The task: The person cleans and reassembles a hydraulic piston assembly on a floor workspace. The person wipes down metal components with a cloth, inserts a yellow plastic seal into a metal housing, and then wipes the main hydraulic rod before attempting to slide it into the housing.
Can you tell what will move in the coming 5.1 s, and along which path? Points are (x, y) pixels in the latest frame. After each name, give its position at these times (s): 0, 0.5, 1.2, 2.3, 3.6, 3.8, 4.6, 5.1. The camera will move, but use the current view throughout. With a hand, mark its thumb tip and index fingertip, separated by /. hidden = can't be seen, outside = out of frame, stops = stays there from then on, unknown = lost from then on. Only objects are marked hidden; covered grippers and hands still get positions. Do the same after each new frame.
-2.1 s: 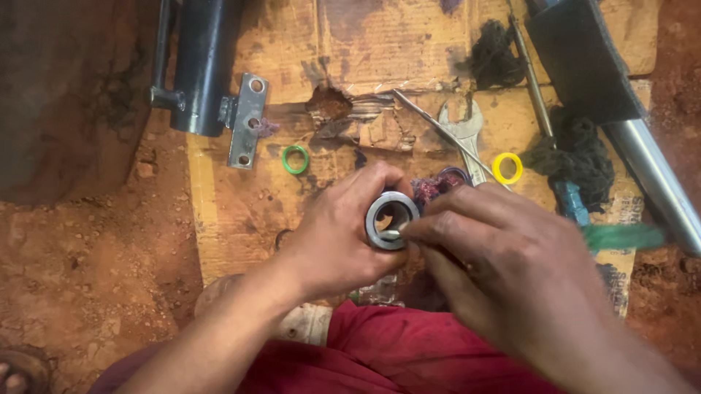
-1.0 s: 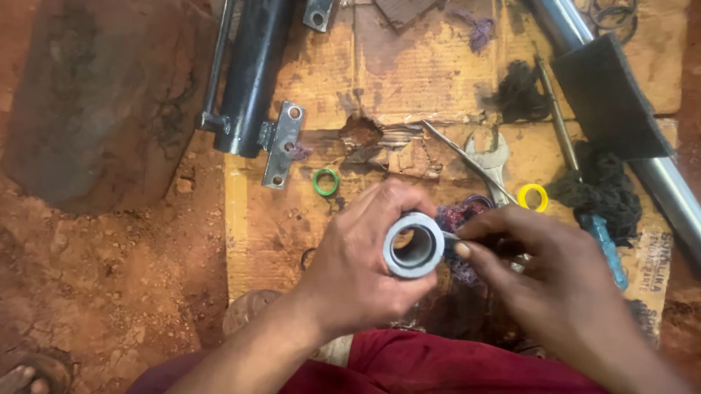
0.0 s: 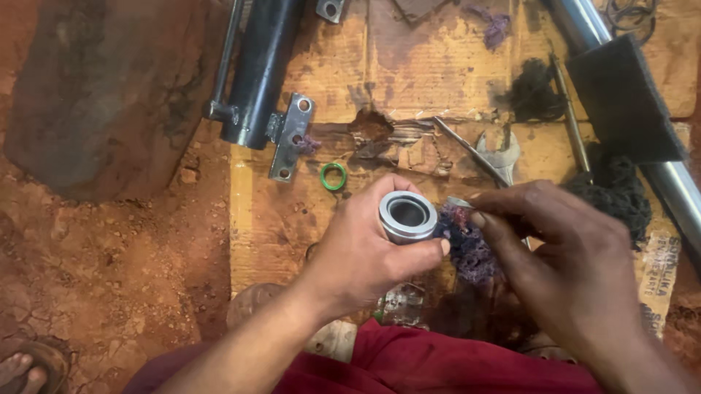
threaded cylindrical metal housing: (407, 217) (427, 238) (423, 231) (416, 257) (425, 274) (426, 270) (426, 246) (414, 202)
green-handled flat screwdriver: (528, 240) (511, 239) (460, 293) (495, 291) (464, 304) (465, 306) (479, 300) (535, 289)
left hand: (440, 248)/(425, 217) (435, 258)/(422, 219) (457, 255)/(429, 212) (459, 268)/(407, 241) (428, 255)/(408, 251) (435, 260)/(412, 246) (407, 244)/(418, 212) (451, 222)/(417, 171)
right hand: (488, 228)/(481, 208) (476, 225)/(470, 202) (464, 238)/(456, 232) (501, 298)/(479, 260) (473, 311)/(456, 272) (472, 310)/(455, 271) (479, 321)/(451, 275) (467, 289)/(458, 266)

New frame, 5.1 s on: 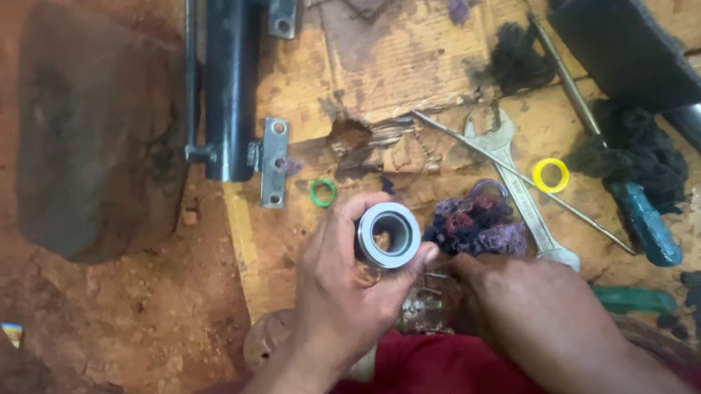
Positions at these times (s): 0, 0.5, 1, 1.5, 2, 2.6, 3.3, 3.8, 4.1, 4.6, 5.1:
threaded cylindrical metal housing: (388, 235) (356, 226) (385, 228) (403, 243) (386, 273) (389, 298) (376, 368) (388, 380) outside outside outside
green-handled flat screwdriver: (553, 289) (504, 261) (520, 178) stops
purple and navy cleaning rag: (474, 228) (474, 228) (432, 207) (415, 275) (406, 339) (393, 350) (467, 368) outside (520, 354) outside outside
left hand: (432, 250)/(385, 202) (310, 190)/(354, 195) (353, 183)/(381, 182) (367, 195)/(403, 197) (383, 249)/(397, 253) (375, 261)/(386, 274) (333, 358)/(385, 316) (365, 355)/(391, 331) (324, 387)/(376, 355) (318, 386)/(356, 338) (351, 366)/(382, 343)
right hand: (478, 299)/(466, 275) (452, 243)/(471, 180) (430, 276)/(417, 249) (420, 293)/(405, 262) (406, 334)/(407, 308) (415, 338)/(408, 321) (490, 364)/(498, 359) (422, 389)/(417, 387) (557, 356)/(544, 360) outside (446, 393)/(427, 381)

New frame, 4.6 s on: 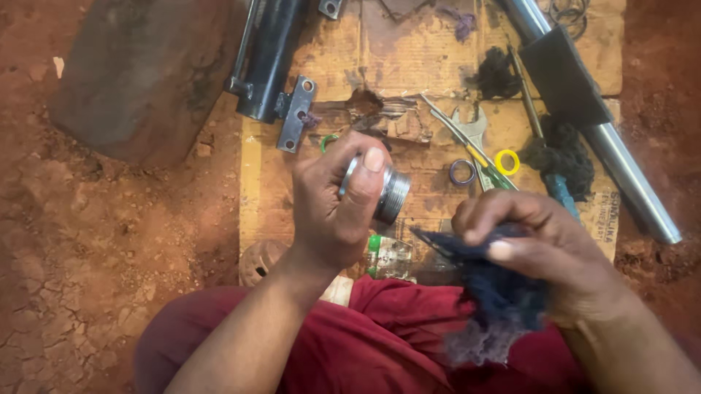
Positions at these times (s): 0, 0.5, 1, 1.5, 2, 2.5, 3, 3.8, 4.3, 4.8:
threaded cylindrical metal housing: (382, 193) (393, 199) (397, 203) (393, 197) (403, 195) (405, 194) (363, 158) (400, 163) (399, 151) (402, 146)
purple and navy cleaning rag: (493, 287) (455, 270) (423, 255) (461, 255) (428, 230) (420, 222) (456, 223) (448, 223) stops
yellow plastic seal ring: (506, 162) (506, 162) (506, 162) (506, 162) (506, 162) (506, 162) (506, 162) (510, 124) (472, 121) (463, 124)
left hand: (375, 156)/(384, 168) (389, 160)/(397, 178) (401, 167)/(402, 182) (389, 159)/(404, 174) (396, 159)/(405, 178) (397, 154)/(396, 185) (337, 123)/(367, 153) (430, 187)/(417, 152) (420, 166)/(408, 144) (421, 160)/(411, 131)
right hand: (509, 258)/(484, 250) (426, 230)/(419, 208) (404, 246)/(405, 225) (447, 217)/(447, 206) (424, 217)/(436, 195) (431, 187)/(438, 172) (464, 208)/(471, 181) (499, 140)/(509, 132) (477, 126)/(474, 116) (476, 132)/(465, 105)

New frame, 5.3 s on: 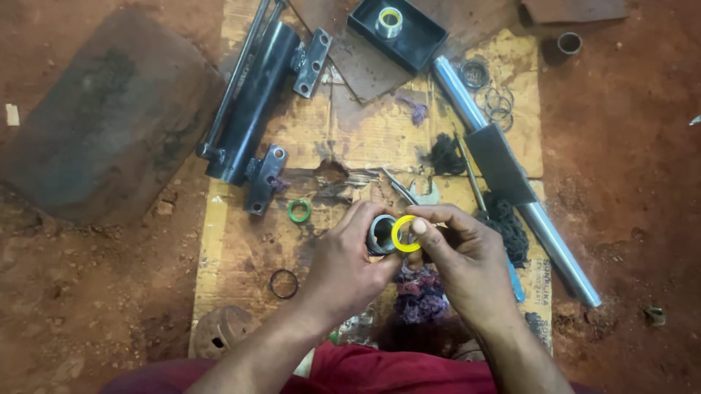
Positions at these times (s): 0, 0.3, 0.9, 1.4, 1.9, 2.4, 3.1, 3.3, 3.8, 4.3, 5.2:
yellow plastic seal ring: (407, 233) (403, 230) (395, 234) (389, 230) (389, 231) (394, 232) (396, 234) (398, 237) (399, 237) (396, 241) (395, 231)
left hand: (404, 252)/(390, 215) (408, 251)/(396, 215) (400, 252)/(396, 217) (402, 250)/(392, 210) (395, 252)/(391, 212) (391, 259)/(395, 216) (398, 255)/(390, 210) (402, 266)/(396, 218) (382, 234)/(398, 216) (387, 239)/(395, 213) (393, 239)/(390, 208)
right hand: (416, 228)/(407, 214) (408, 230)/(403, 214) (399, 230)/(395, 216) (400, 250)/(406, 239) (397, 260)/(397, 239) (395, 260)/(396, 219) (396, 265)/(394, 220) (397, 265)/(394, 220) (393, 264)/(393, 217) (393, 272)/(393, 215) (405, 236)/(402, 218)

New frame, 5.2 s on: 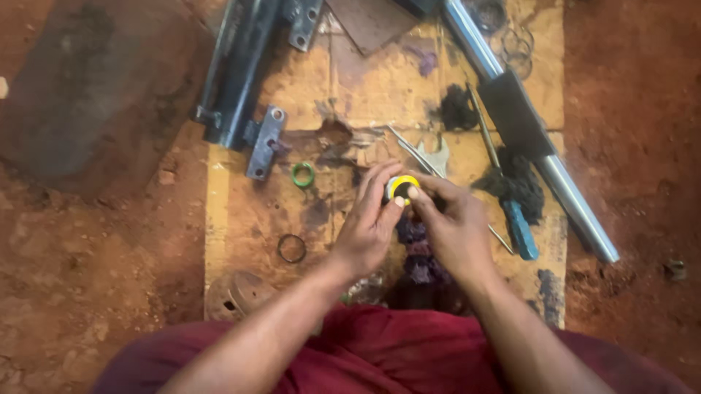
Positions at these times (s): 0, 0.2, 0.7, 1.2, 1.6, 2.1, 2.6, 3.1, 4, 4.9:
threaded cylindrical metal housing: (396, 190) (390, 198) (381, 208) (359, 214) (344, 222) stops
yellow plastic seal ring: (403, 190) (395, 197) (387, 200) (396, 183) (312, 313) outside outside (277, 337) (275, 341) (259, 353)
left hand: (401, 199)/(399, 167) (392, 204)/(389, 176) (387, 220)/(386, 183) (361, 223)/(342, 200) (332, 166)/(311, 147) (333, 171)/(332, 155) (328, 165)/(325, 155) (336, 166)/(330, 159) stops
right hand: (414, 196)/(411, 178) (403, 194)/(400, 177) (395, 198)/(397, 187) (404, 183)/(410, 176) (325, 306)/(326, 288) outside outside/(244, 389) (279, 342)/(271, 331) (276, 343)/(271, 333) (266, 351)/(255, 342)

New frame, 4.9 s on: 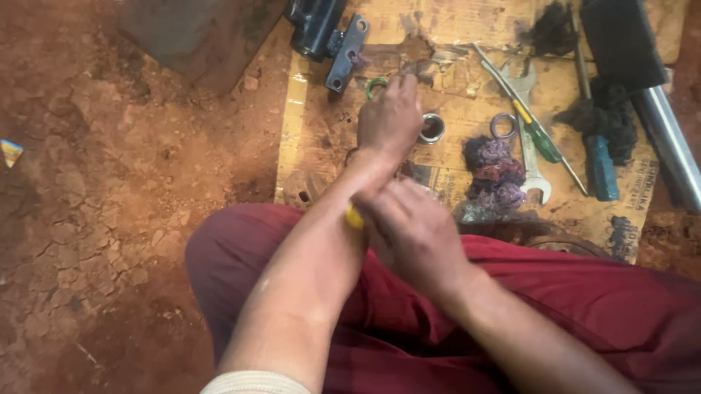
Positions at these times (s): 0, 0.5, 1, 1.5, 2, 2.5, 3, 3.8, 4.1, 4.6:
yellow plastic seal ring: (356, 216) (442, 139) (439, 130) (432, 129) (430, 129) (428, 130) (429, 134) stops
left hand: (411, 95)/(409, 91) (408, 109)/(410, 107) (423, 123)/(416, 118) (423, 126)/(416, 117) (423, 125)/(413, 118) (418, 123)/(416, 117) (419, 124)/(415, 119) (425, 129)/(416, 126) (423, 133)/(415, 131) (421, 135)/(412, 136)
right hand: (360, 218)/(355, 203) (448, 134)/(450, 123) (442, 127)/(445, 118) (432, 144)/(441, 112) (430, 145)/(437, 118) (429, 146)/(440, 126) (431, 150)/(435, 132) (436, 150)/(443, 131) (429, 149)/(439, 137) (442, 141)/(448, 136)

